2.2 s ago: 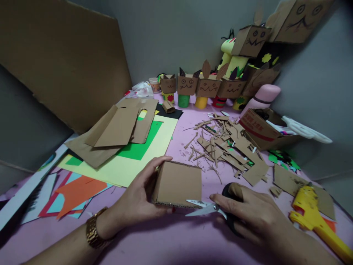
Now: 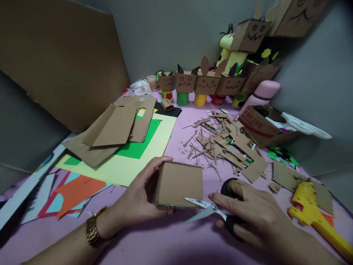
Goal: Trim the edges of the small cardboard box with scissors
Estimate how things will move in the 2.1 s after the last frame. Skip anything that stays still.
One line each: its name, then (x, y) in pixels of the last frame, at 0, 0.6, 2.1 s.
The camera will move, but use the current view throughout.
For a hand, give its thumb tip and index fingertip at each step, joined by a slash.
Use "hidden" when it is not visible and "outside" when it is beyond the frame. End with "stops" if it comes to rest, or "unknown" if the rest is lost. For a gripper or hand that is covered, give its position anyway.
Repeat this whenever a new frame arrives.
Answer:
black-handled scissors: (217, 208) (218, 209) (231, 204)
left hand: (178, 214)/(173, 161) (181, 215)/(174, 162) (182, 208)/(171, 174)
right hand: (224, 214)/(211, 201) (237, 207)/(215, 199) (213, 214)/(209, 188)

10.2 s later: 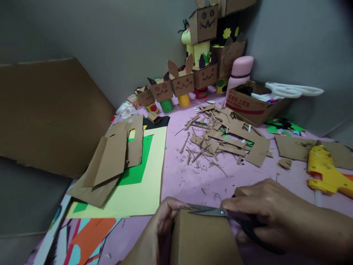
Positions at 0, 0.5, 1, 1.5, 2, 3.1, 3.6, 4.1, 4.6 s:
small brown cardboard box: (204, 239) (206, 242) (209, 243) (209, 247) (211, 248) (210, 248) (207, 244) (188, 225) (175, 212)
black-handled scissors: (230, 214) (232, 219) (233, 220) (232, 223) (232, 224) (231, 222) (231, 220) (228, 195) (222, 209)
left hand: (188, 233)/(190, 213) (201, 236)/(197, 217) (195, 245)/(197, 216) (195, 230)/(195, 206) outside/(205, 225) (198, 255)/(202, 224) (194, 228)/(196, 213) unknown
right hand: (245, 228)/(233, 231) (249, 227)/(239, 237) (251, 227)/(244, 236) (260, 233)/(233, 233) (256, 234)/(237, 238) (257, 229)/(234, 232) (241, 229)/(239, 239) (222, 219)/(217, 208) (225, 231)/(222, 219)

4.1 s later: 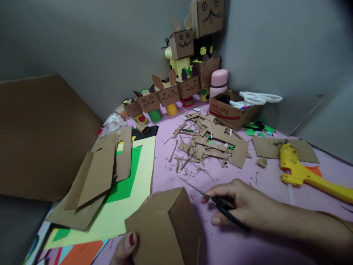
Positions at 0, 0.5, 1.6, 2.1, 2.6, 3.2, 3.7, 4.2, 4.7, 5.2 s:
small brown cardboard box: (175, 237) (164, 225) (161, 215) (166, 211) (162, 215) (170, 239) stops
black-handled scissors: (214, 201) (208, 216) (212, 201) (210, 210) (218, 204) (222, 223) (221, 227) stops
right hand: (209, 226)/(206, 215) (211, 238)/(209, 226) (208, 230)/(199, 209) (210, 240)/(190, 216) (220, 242)/(205, 214) outside/(226, 242) outside/(234, 250) outside/(232, 247) outside/(243, 249) outside/(234, 247)

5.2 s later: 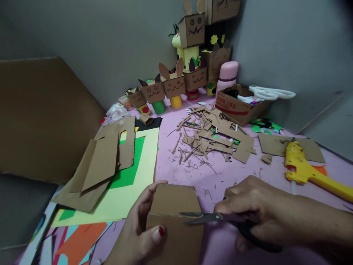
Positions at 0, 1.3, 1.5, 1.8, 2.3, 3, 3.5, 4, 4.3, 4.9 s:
small brown cardboard box: (175, 225) (182, 225) (182, 225) (182, 226) (182, 226) (185, 227) (187, 227) (188, 228) (188, 229) (183, 244)
black-handled scissors: (223, 218) (224, 224) (225, 225) (225, 225) (224, 223) (226, 229) (225, 232) (225, 233) (224, 231) (222, 235)
left hand: (167, 225)/(163, 187) (178, 235)/(172, 188) (178, 237)/(172, 189) (176, 236)/(172, 189) (177, 238)/(173, 189) (180, 244)/(173, 189) (183, 249)/(176, 191) (183, 250)/(178, 192) (181, 250)/(175, 191) (176, 263)/(171, 193)
right hand: (235, 256)/(235, 234) (241, 251)/(232, 238) (244, 249)/(235, 241) (241, 252)/(236, 238) (236, 242)/(230, 234) (244, 241)/(230, 240) (244, 232)/(223, 238) (246, 231)/(232, 240) (238, 233)/(229, 240) (226, 262)/(223, 241)

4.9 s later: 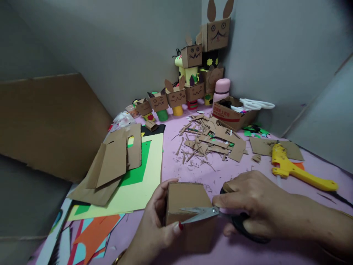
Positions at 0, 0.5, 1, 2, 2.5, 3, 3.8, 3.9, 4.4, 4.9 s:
small brown cardboard box: (190, 216) (188, 213) (190, 214) (187, 203) hidden hidden (193, 210) stops
black-handled scissors: (220, 212) (216, 208) (220, 211) (211, 202) (211, 193) (218, 208) (222, 214) stops
left hand: (187, 223)/(178, 183) (186, 222)/(176, 183) (189, 225)/(178, 184) (187, 212)/(174, 181) unknown
right hand: (223, 229)/(221, 217) (219, 221)/(219, 211) (227, 229)/(227, 215) (220, 191)/(204, 188) (214, 186)/(203, 186) (220, 213)/(216, 204) (226, 207)/(223, 211) (224, 209)/(225, 213) (222, 208)/(219, 208) (231, 204)/(224, 212)

